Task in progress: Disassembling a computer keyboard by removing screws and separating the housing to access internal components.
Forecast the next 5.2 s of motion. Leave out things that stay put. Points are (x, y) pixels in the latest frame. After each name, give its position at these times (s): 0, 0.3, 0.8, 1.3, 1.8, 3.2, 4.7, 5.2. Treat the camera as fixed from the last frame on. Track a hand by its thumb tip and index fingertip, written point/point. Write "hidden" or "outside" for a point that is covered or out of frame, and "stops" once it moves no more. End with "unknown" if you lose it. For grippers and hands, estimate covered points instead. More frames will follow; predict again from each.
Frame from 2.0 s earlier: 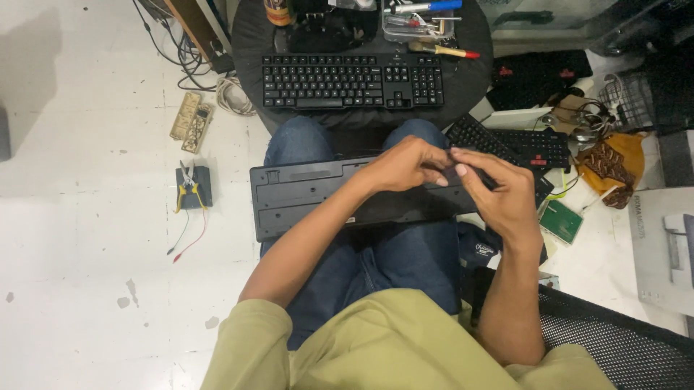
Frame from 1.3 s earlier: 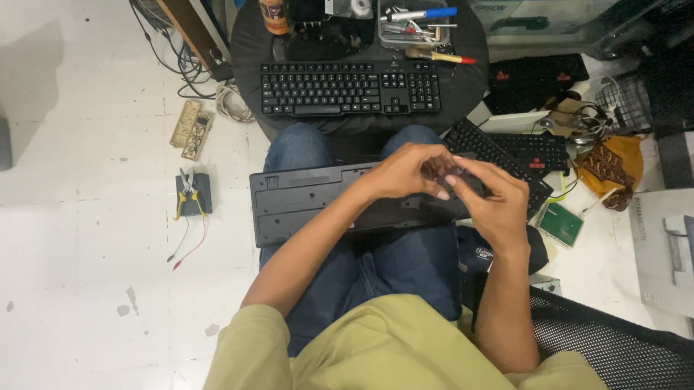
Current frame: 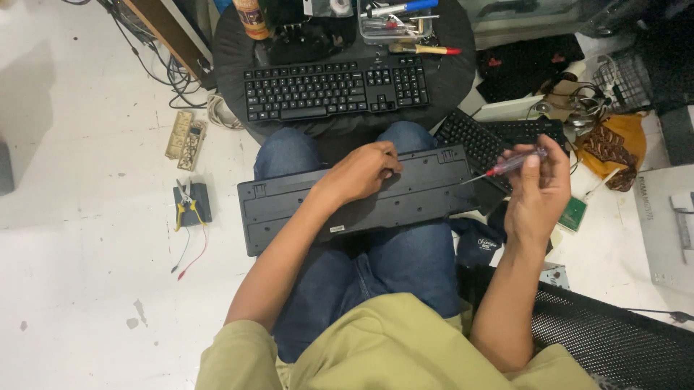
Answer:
screwdriver with clear and red handle: (505, 167) (523, 169) (515, 167) (481, 169) (476, 171) (483, 171) stops
left hand: (383, 170)/(402, 171) (442, 184)/(443, 151) (464, 224)/(448, 147) (456, 222)/(453, 147) (450, 219)/(449, 151) (454, 221)/(449, 152) (459, 222)/(449, 154) (462, 221)/(451, 153)
right hand: (531, 156)/(540, 139) (571, 167)/(557, 146) (550, 156)/(520, 156) (497, 152)/(482, 156) (494, 162)/(486, 179) (484, 162)/(506, 157) (501, 170)/(510, 156) (500, 167)/(506, 149)

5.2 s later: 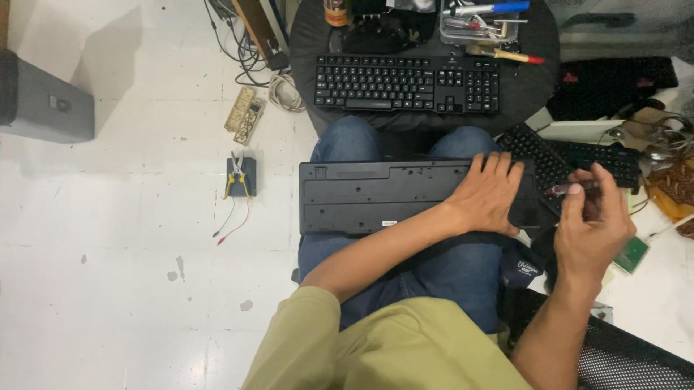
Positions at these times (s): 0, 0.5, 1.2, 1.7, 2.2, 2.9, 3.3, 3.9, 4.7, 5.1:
screwdriver with clear and red handle: (564, 190) (569, 186) (576, 187) (576, 188) (571, 187) (574, 185) (569, 183) (578, 186) (573, 190) (583, 205)
left hand: (518, 236)/(521, 163) (515, 232)/(522, 158) (522, 233)/(525, 165) (523, 230)/(527, 168) (521, 229)/(527, 167) (526, 203)/(529, 183) (522, 200)/(528, 187) (524, 196)/(526, 188) (441, 179)/(441, 181) (432, 185)/(440, 165)
right hand: (582, 184)/(593, 165) (576, 181)/(596, 166) (586, 188)/(610, 170) (584, 188)/(620, 174) (571, 184)/(605, 171) (571, 181)/(582, 172) (574, 188)/(612, 165) (585, 192)/(630, 170) (586, 191)/(634, 179) (597, 198)/(629, 174)

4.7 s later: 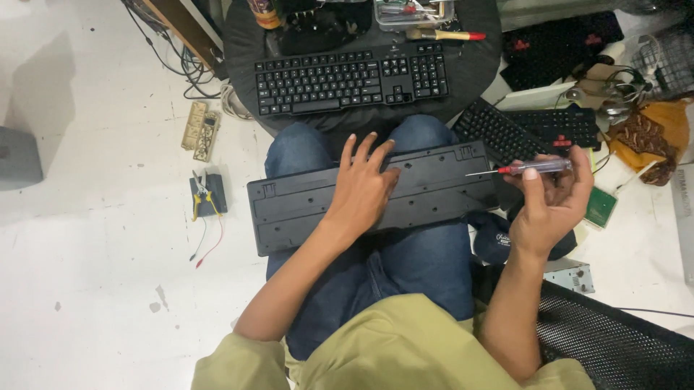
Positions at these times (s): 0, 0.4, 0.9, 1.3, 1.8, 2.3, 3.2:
screwdriver with clear and red handle: (520, 169) (532, 182) (467, 88) (511, 138) (507, 149) (508, 147) (525, 134)
left hand: (392, 176)/(394, 178) (383, 185)/(388, 163) (344, 263)/(328, 165) (340, 264)/(320, 174) (329, 259)/(318, 174) (331, 259)/(320, 173) (327, 262)/(313, 167)
right hand: (532, 169)/(575, 151) (545, 173)/(570, 145) (439, 107)/(448, 93) (453, 225)/(424, 148) (452, 231)/(423, 159) (451, 234)/(421, 155) (461, 234)/(431, 143)

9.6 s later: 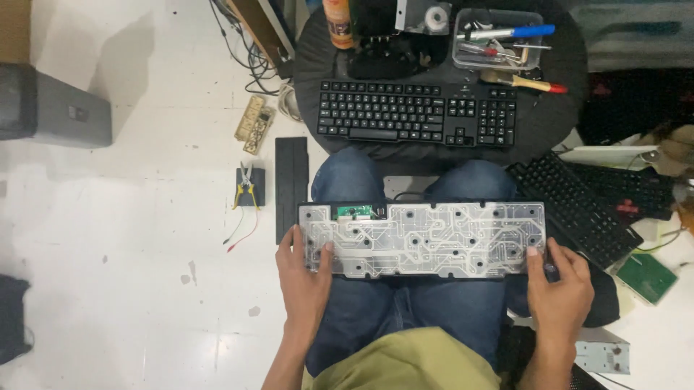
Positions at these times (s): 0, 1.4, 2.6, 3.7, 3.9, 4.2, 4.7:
screwdriver with clear and red handle: (550, 265) (624, 282) (557, 260) (556, 239) (561, 236) (563, 226) (585, 246)
black keyboard front housing: (421, 241) (443, 245) (419, 244) (425, 242) (427, 242) (427, 245) (407, 239)
translucent keyboard membrane sheets: (423, 242) (447, 249) (424, 249) (428, 250) (431, 249) (430, 254) (446, 249)
left hand: (325, 247)/(296, 226) (326, 249)/(319, 238) (328, 248)/(323, 231) (330, 243)/(322, 233) (329, 241)/(323, 229) (328, 233)/(327, 218) (310, 229)/(320, 214)
right hand: (534, 253)/(553, 240) (579, 256)/(595, 249) (537, 256)/(539, 250) (531, 242)/(543, 233) (534, 237)/(546, 227) (542, 229)/(552, 217) (560, 239)/(572, 242)

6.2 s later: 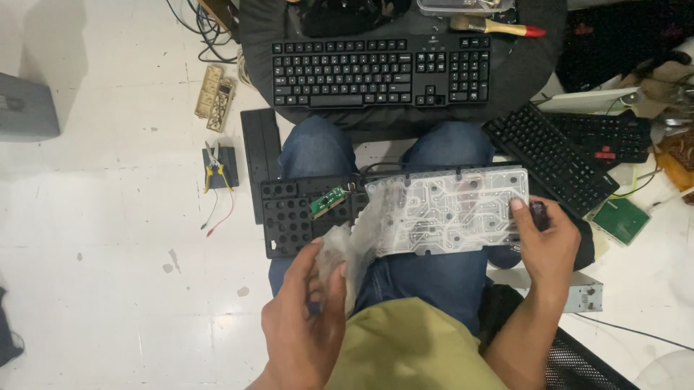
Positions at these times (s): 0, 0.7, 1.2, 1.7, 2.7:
screwdriver with clear and red handle: (539, 214) (490, 214) (454, 214) (485, 225) (514, 211)
black keyboard front housing: (393, 211) (376, 214) stops
translucent keyboard membrane sheets: (418, 219) outside (338, 297) outside (237, 160)
right hand: (518, 203)/(524, 202) (533, 179)/(516, 172) (525, 149)/(478, 142) (508, 181)/(499, 176) (527, 173)/(526, 169)

